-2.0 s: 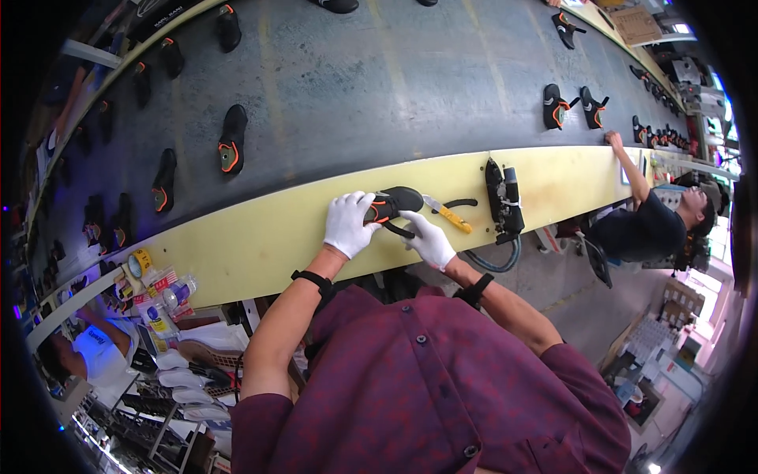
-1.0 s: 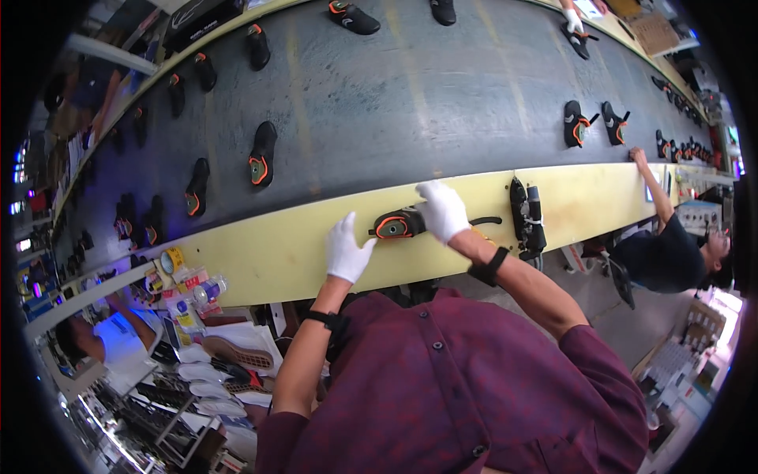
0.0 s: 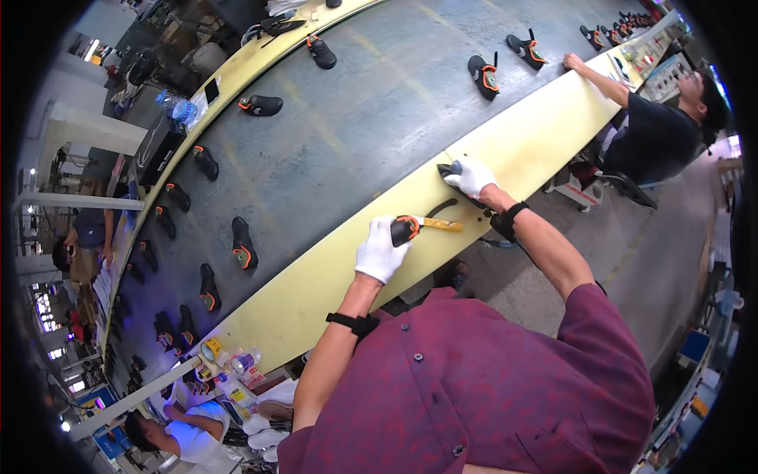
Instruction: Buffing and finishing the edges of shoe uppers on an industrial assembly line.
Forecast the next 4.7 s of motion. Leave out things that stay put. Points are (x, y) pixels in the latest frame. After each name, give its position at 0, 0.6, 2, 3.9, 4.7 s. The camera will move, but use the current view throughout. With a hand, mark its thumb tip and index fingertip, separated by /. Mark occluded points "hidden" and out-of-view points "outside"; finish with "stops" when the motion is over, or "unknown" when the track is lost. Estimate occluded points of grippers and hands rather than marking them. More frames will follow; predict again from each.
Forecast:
black shoe with orange trim: (403, 230) (414, 230) (358, 239) (251, 222) (251, 222)
black shoe with orange trim: (483, 77) (483, 77) (483, 77) (483, 77) (401, 103)
black handheld iron with hose: (465, 184) (448, 208) (486, 174) stops
left hand: (408, 246)/(391, 221) (421, 241)/(398, 221) (326, 258)/(358, 248) (397, 261)/(371, 231) (384, 240)/(364, 226)
right hand: (448, 179)/(458, 173) (424, 216)/(441, 206) (377, 177)/(373, 191) (473, 89)/(470, 91) (400, 107)/(407, 113)

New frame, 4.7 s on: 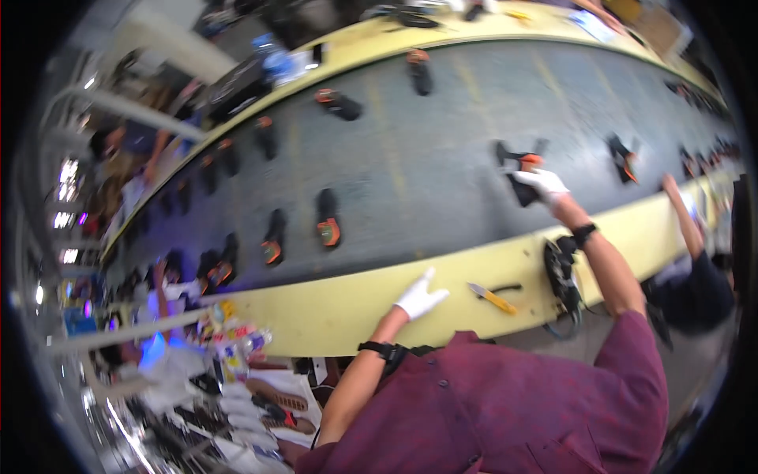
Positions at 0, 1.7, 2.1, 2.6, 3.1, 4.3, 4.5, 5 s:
black shoe with orange trim: (525, 175) (444, 297) (441, 298) (428, 299) (436, 293) (420, 296) (414, 294) (436, 291)
yellow utility knife: (494, 299) (449, 295) (440, 290) (455, 288) (470, 286) (487, 299) stops
left hand: (446, 296)/(431, 269) (428, 309)/(432, 277) (429, 307)/(433, 281) (418, 285)/(422, 281) (416, 278)/(419, 280) (430, 308)/(433, 321) (433, 317)/(430, 318) (419, 319)/(422, 312)
right hand: (519, 175)/(521, 181) (469, 298)/(466, 297) (460, 301)/(460, 298) (444, 300)/(444, 296) (472, 293)/(472, 288) (428, 308)/(422, 300) (426, 306)/(421, 298) (419, 307)/(420, 300)

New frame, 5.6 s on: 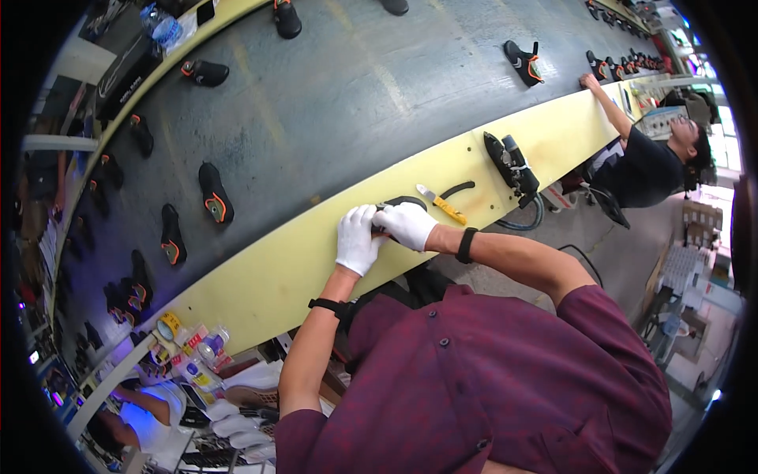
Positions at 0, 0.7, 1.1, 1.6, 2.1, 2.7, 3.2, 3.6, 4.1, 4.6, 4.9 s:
black shoe with orange trim: (394, 212) (398, 213) (390, 217) (397, 216) (386, 218) (372, 227) (413, 208) (427, 198) (411, 206) (355, 244) (268, 200)
black handheld iron with hose: (512, 167) (512, 167) (512, 167) (512, 167) (512, 167) (512, 167) (508, 158) (496, 178) (461, 199) (494, 158) (489, 156)
left hand: (383, 235)/(375, 206) (393, 229)/(381, 208) (397, 227)/(385, 208) (394, 225)/(374, 205) (381, 231)/(340, 199) (370, 247)/(354, 217) (425, 221)/(402, 195) (438, 210)/(413, 191) (428, 215)/(401, 197) (341, 249)/(343, 248) (255, 212)/(259, 211)
right hand: (384, 231)/(383, 224) (411, 222)/(408, 214) (385, 202)/(390, 201) (376, 207)/(383, 203) (382, 186)/(386, 182) (385, 240)/(376, 208) (487, 145)/(497, 138) (471, 193)/(479, 179) (438, 216)/(450, 200) (475, 147)/(485, 145) (470, 148)/(477, 147)

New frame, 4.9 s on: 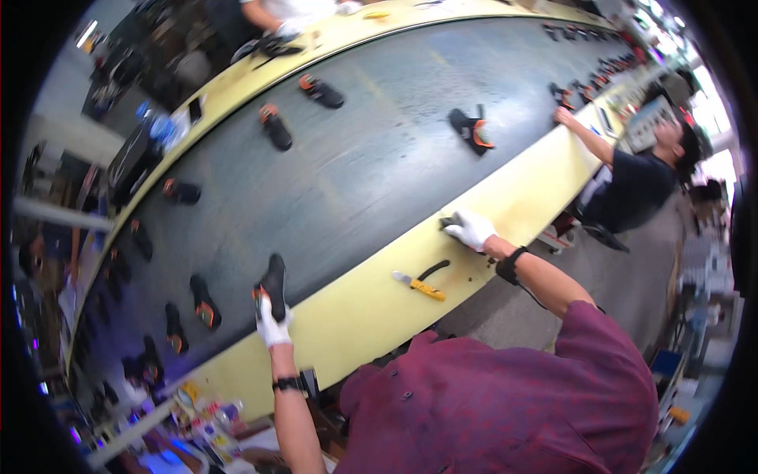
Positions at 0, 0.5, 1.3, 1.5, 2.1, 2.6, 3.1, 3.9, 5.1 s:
black shoe with orange trim: (272, 286) (252, 265) stops
black shoe with orange trim: (471, 132) (471, 132) (451, 125) (401, 164) (360, 298) (366, 316) (364, 316) (368, 314) (378, 310)
yellow utility knife: (420, 286) (420, 286) (420, 286) (420, 286) (420, 286) (407, 272) (393, 285) (364, 302) (376, 299)
black handheld iron with hose: (464, 232) (489, 236) stops
left hand: (261, 297)/(265, 295) (335, 306)/(304, 296) (367, 316)/(317, 293) (359, 304)/(325, 282) (361, 322)/(338, 302) (354, 329)/(344, 300) (362, 326)/(348, 302) (369, 320)/(357, 296) (365, 306)/(365, 301)
right hand: (447, 227)/(456, 223) (499, 149)/(508, 146) (447, 140)/(457, 139) (389, 188)/(402, 186) (365, 334)/(352, 314) (417, 285)/(414, 276) (410, 292)/(407, 286) (385, 309)/(386, 304) (392, 307)/(392, 306)

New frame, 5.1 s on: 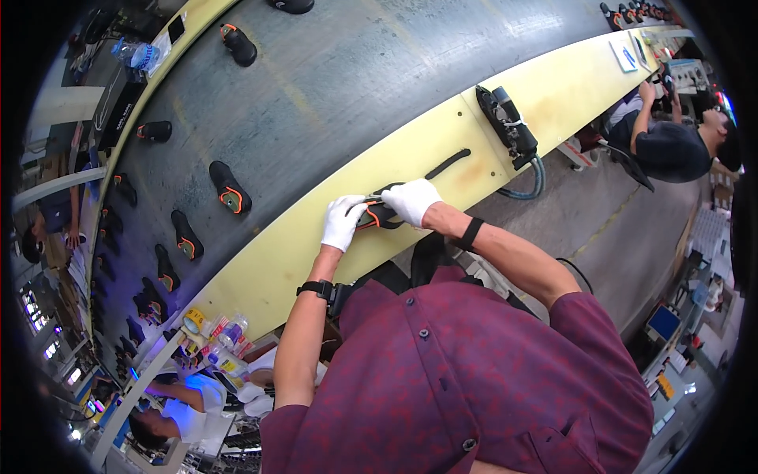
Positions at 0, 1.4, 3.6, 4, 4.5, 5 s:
yellow utility knife: (377, 198) (436, 171) stops
left hand: (365, 207)/(365, 202) (372, 217)/(370, 224) (373, 225)/(357, 201) (376, 227)/(359, 204) (382, 224)/(363, 207) (365, 230)/(327, 209)
right hand: (396, 206)/(396, 205) (391, 210)/(367, 208) (381, 224)/(364, 212) (397, 224)/(390, 213) (365, 204)/(371, 196) (381, 188)/(380, 183)

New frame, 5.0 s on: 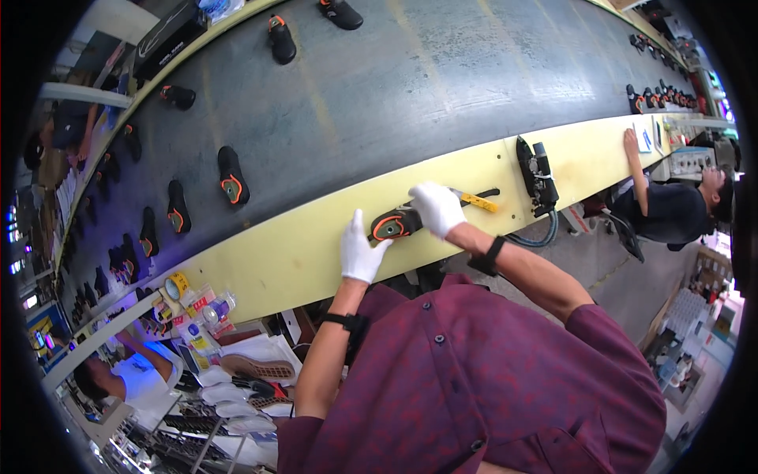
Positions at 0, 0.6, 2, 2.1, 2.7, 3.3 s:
black shoe with orange trim: (398, 223) (395, 223) (435, 196) (432, 196) (347, 191) (303, 144)
black handheld iron with hose: (537, 174) (537, 174) (487, 194) (492, 190) (520, 176) (523, 174)
left hand: (388, 239)/(358, 210) (395, 240)/(380, 220) (441, 212)/(420, 191) (437, 211)/(415, 191) (337, 196)/(335, 199) (376, 234)/(346, 203)
right hand: (415, 203)/(416, 199) (406, 231)/(397, 205) (467, 194)/(478, 192) (472, 190)/(483, 187) (511, 156)/(521, 153) (513, 156)/(521, 158)

